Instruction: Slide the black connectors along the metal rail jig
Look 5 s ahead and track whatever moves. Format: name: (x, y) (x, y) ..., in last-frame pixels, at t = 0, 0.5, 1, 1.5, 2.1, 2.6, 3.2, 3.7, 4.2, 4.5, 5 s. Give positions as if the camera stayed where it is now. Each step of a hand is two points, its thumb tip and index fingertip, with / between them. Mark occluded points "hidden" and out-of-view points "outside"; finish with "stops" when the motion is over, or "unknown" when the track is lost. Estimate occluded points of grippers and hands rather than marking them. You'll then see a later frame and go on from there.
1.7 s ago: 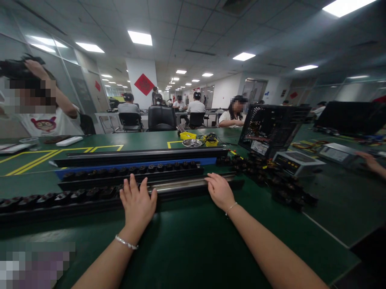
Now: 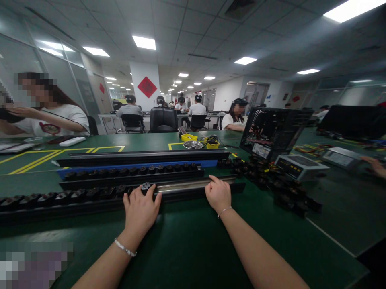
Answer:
black round connector: (145, 187) (150, 186) (151, 187) (153, 186) (152, 186) (155, 185) (162, 184) (164, 184) stops
left hand: (159, 194)/(154, 185) (159, 194)/(158, 185) (159, 195)/(159, 185) (163, 195)/(160, 185) (162, 196)/(159, 184) (163, 197)/(162, 185) (167, 201)/(168, 186) (166, 202)/(169, 189) (166, 204)/(170, 189) (164, 205)/(169, 189) (163, 203)/(163, 188)
right hand: (210, 184)/(208, 190) (210, 184)/(208, 190) (210, 183)/(207, 189) (204, 189)/(207, 189) (202, 188)/(204, 188) (202, 188)/(204, 188) (202, 188)/(204, 188) (198, 195)/(195, 187) (174, 203)/(171, 187) stops

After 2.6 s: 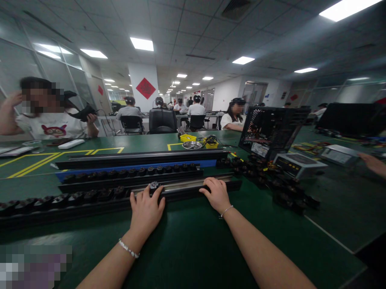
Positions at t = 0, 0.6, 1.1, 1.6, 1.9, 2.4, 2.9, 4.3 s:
black round connector: (154, 186) (161, 185) (163, 185) (164, 185) (164, 185) (165, 185) (167, 185) (174, 184)
left hand: (162, 198)/(161, 186) (165, 201)/(167, 187) (165, 203)/(167, 190) (165, 204)/(169, 189) (163, 206)/(168, 190) (162, 204)/(162, 189) (163, 205)/(163, 188) (163, 204)/(163, 185)
right hand: (201, 188)/(203, 188) (201, 188)/(203, 188) (196, 195)/(194, 188) (173, 204)/(170, 188) (175, 203)/(170, 188) (176, 203)/(170, 190) stops

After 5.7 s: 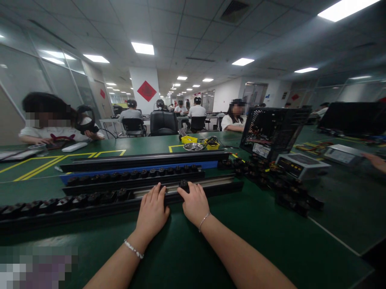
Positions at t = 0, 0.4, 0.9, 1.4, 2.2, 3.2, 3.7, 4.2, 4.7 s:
black round connector: (183, 185) (184, 185) (187, 184) (189, 184) (192, 185) (195, 185) (199, 184) (202, 183) (204, 182)
right hand: (184, 200)/(177, 189) (186, 200)/(178, 188) (187, 199)/(181, 188) (189, 197)/(183, 187) (189, 185)/(191, 182) (194, 184)/(195, 182) (197, 184)/(198, 181) (200, 183)/(202, 181) (202, 183)/(204, 180)

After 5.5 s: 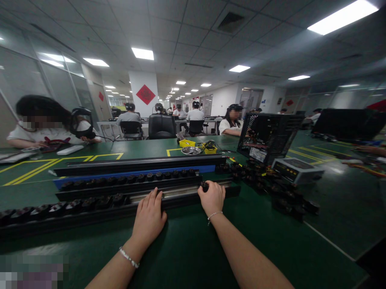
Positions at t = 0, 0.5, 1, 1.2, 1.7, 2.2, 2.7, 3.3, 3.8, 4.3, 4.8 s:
black round connector: (205, 186) (207, 186) (209, 185) (210, 185) (213, 185) (215, 184) (217, 184) (219, 183) (221, 183) (224, 183) (224, 183)
right hand: (202, 187)/(205, 184) (205, 187)/(207, 184) (207, 186)/(209, 183) (207, 186)/(209, 183) (211, 186)/(213, 183) (213, 186)/(216, 180) (214, 185)/(218, 181) (216, 185)/(220, 180) (218, 184)/(222, 179) (221, 184)/(225, 179) (222, 185)/(225, 182)

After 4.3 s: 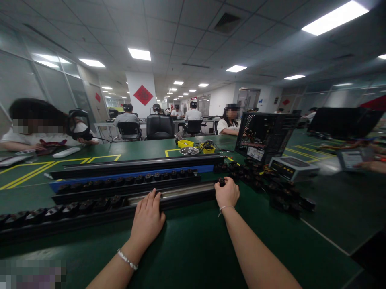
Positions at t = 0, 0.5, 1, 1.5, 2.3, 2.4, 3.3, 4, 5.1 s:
black round connector: (222, 182) (223, 182) (226, 182) (230, 181) (233, 181) (233, 181) (240, 180) (246, 181) hidden
right hand: (220, 184)/(224, 178) (220, 184)/(223, 181) (224, 184)/(226, 181) (227, 182)/(230, 180) (229, 181)/(233, 179) (229, 181)/(233, 180) (236, 180)/(240, 179) (243, 181)/(245, 181) (256, 187)/(257, 181)

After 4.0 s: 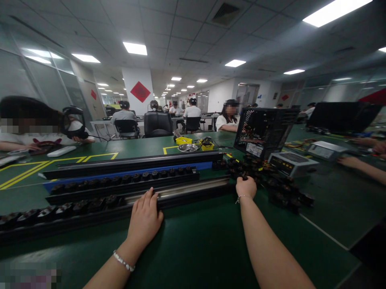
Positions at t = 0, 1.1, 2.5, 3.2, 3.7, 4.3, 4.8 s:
black round connector: (112, 201) (112, 201) hidden hidden (124, 198) stops
left hand: (156, 209)/(157, 194) (159, 204)/(159, 194) (118, 200)/(123, 193) (125, 197)/(126, 191) (129, 196)/(122, 191) (132, 194)/(125, 189) (134, 194)/(122, 190)
right hand: (241, 178)/(244, 178) (254, 183)/(256, 178) (223, 182)/(217, 177) stops

